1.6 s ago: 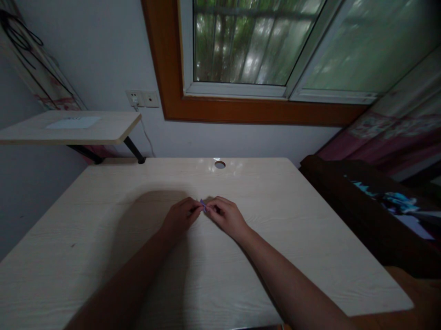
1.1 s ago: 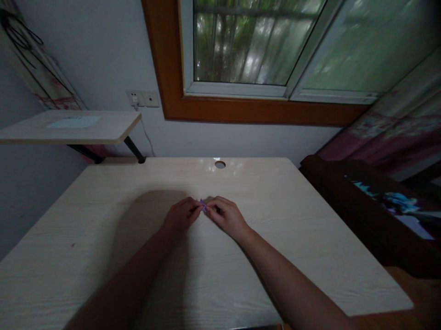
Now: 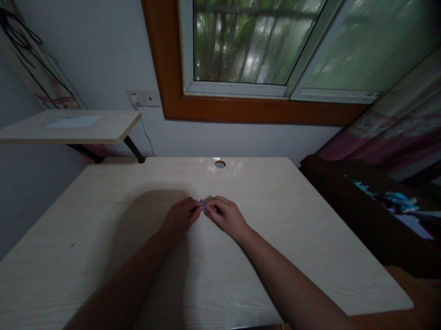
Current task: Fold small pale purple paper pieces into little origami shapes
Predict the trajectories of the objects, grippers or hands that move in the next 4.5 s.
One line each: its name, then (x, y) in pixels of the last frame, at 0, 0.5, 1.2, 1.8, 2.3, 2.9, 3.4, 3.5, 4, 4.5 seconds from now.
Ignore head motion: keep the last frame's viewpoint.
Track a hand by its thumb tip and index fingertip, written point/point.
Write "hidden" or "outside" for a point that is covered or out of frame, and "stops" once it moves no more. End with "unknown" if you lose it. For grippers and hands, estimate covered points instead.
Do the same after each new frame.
left hand: (201, 209)/(202, 210) (199, 209)/(200, 211) (200, 210)/(201, 211) (198, 208)/(198, 210) (197, 206)/(198, 206) (195, 202)/(195, 203) (202, 210)/(201, 196) (202, 209)/(202, 198) (200, 209)/(206, 203) (201, 213)/(204, 206)

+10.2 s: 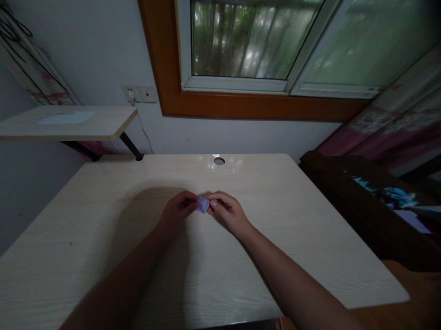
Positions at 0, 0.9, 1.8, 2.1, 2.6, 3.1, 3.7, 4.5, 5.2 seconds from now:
right hand: (212, 203)/(206, 201) (209, 210)/(207, 205) (207, 207)/(206, 206) (205, 211)/(202, 207) (207, 208)/(204, 205) (207, 207)/(202, 205) stops

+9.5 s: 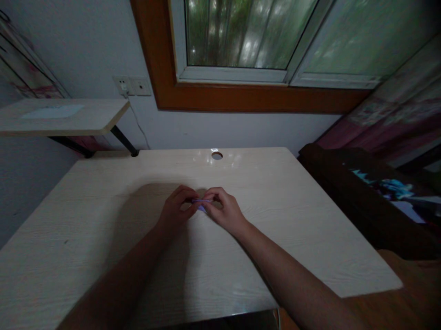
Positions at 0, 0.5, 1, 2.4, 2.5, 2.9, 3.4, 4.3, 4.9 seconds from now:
right hand: (204, 204)/(205, 197) (206, 200)/(209, 192) (205, 200)/(206, 193) (208, 198)/(208, 194) (209, 196)/(208, 195) (209, 199)/(206, 195) (205, 202)/(203, 197) stops

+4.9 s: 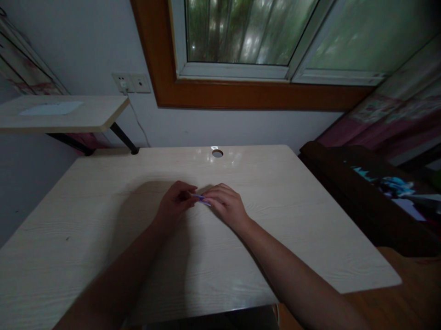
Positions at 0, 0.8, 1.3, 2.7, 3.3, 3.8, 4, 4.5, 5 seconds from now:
left hand: (197, 199)/(195, 192) (196, 199)/(196, 197) (190, 194)/(191, 193) (198, 201)/(199, 200) (196, 199)/(197, 200) (200, 203)/(201, 201) (199, 202)/(200, 201) (194, 195)/(193, 196) (200, 201)/(198, 197)

